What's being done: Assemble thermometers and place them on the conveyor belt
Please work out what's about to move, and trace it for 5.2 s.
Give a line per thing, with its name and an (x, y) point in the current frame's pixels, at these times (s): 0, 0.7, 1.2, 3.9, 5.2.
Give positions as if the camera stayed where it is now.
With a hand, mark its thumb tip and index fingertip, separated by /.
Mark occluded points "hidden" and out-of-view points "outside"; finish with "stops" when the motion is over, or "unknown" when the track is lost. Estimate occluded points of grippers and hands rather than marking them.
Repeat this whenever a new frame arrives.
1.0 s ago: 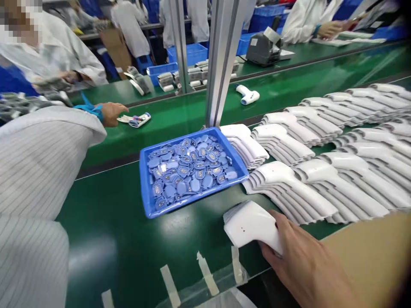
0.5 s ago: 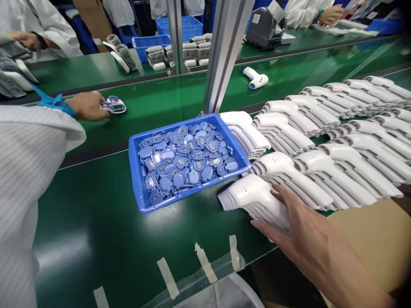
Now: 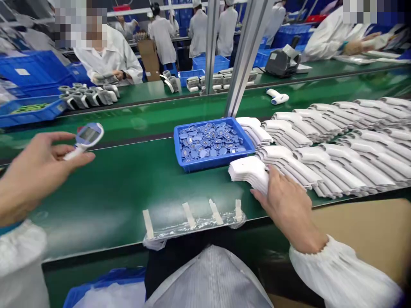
white thermometer body with blue display: (85, 140) (186, 221) (191, 223) (156, 204) (165, 221)
large stack of white shells: (252, 174) (245, 185) stops
white thermometer cover shell: (252, 167) (249, 177) (249, 177) (202, 200) (181, 205)
left hand: (97, 148)/(80, 139) (179, 249)/(178, 232) (191, 219)/(196, 216) (167, 190)/(182, 191) (191, 217)/(193, 206)
right hand: (259, 187)/(269, 172) (193, 232)/(194, 239) (206, 216)/(202, 212) (217, 205)/(213, 190) (172, 182)/(186, 205)

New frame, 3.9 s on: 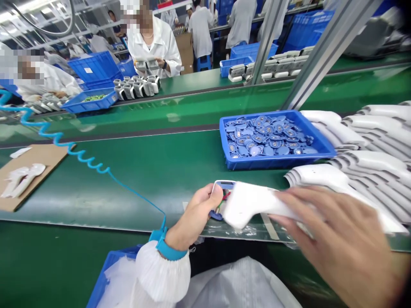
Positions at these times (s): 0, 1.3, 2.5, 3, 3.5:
white thermometer body with blue display: (222, 198) (238, 215) (199, 182) (180, 172) (221, 179)
white thermometer cover shell: (257, 204) (238, 205) (200, 185) (180, 173) (221, 182)
small blue battery cap: hidden hidden hidden (236, 147) (242, 171)
left hand: (225, 185)/(234, 189) (250, 222)/(250, 209) (192, 188)/(191, 174) (187, 161)/(186, 162) (230, 186)/(227, 173)
right hand: (285, 215)/(281, 195) (240, 177)/(253, 207) (233, 135)/(233, 132) (232, 143)/(228, 138) (237, 177)/(232, 166)

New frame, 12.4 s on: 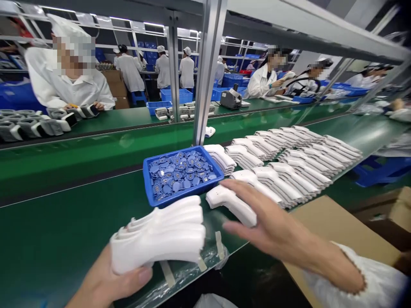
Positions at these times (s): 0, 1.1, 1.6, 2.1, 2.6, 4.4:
white thermometer body with blue display: hidden outside outside outside outside (60, 156)
small stack of white shells: hidden (133, 235) (141, 241) (195, 234) (206, 225) (203, 225)
few nested white shells: hidden (181, 206) (231, 194) (235, 195) (235, 195) hidden
right hand: (231, 218)/(226, 184) (188, 222)/(196, 206) (229, 213)/(237, 202) (243, 242)/(239, 236) (230, 280)/(226, 262) (179, 270)/(174, 254)

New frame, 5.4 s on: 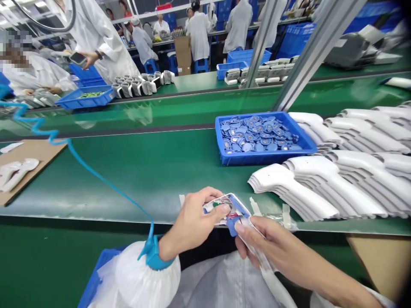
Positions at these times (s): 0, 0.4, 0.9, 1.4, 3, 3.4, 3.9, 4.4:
white thermometer body with blue display: (234, 214) (234, 203) (234, 204) (214, 193) (199, 186) (195, 189) (178, 191) (164, 193)
white thermometer cover shell: (289, 181) (289, 181) (289, 181) (289, 181) (250, 192) (213, 202) (199, 195) (185, 189)
left hand: (230, 206)/(230, 204) (229, 213)/(234, 219) (231, 211)/(231, 217) (220, 197)/(222, 199) (208, 177)/(215, 184) (216, 204)/(211, 192) (192, 193)/(195, 189) (197, 194)/(192, 186)
right hand: (236, 224)/(245, 257) (233, 223)/(246, 252) (248, 211)/(242, 206) (252, 195)/(251, 200) (267, 209)/(268, 188) (217, 203)/(216, 195) (175, 155)/(190, 180) (180, 156)/(188, 181)

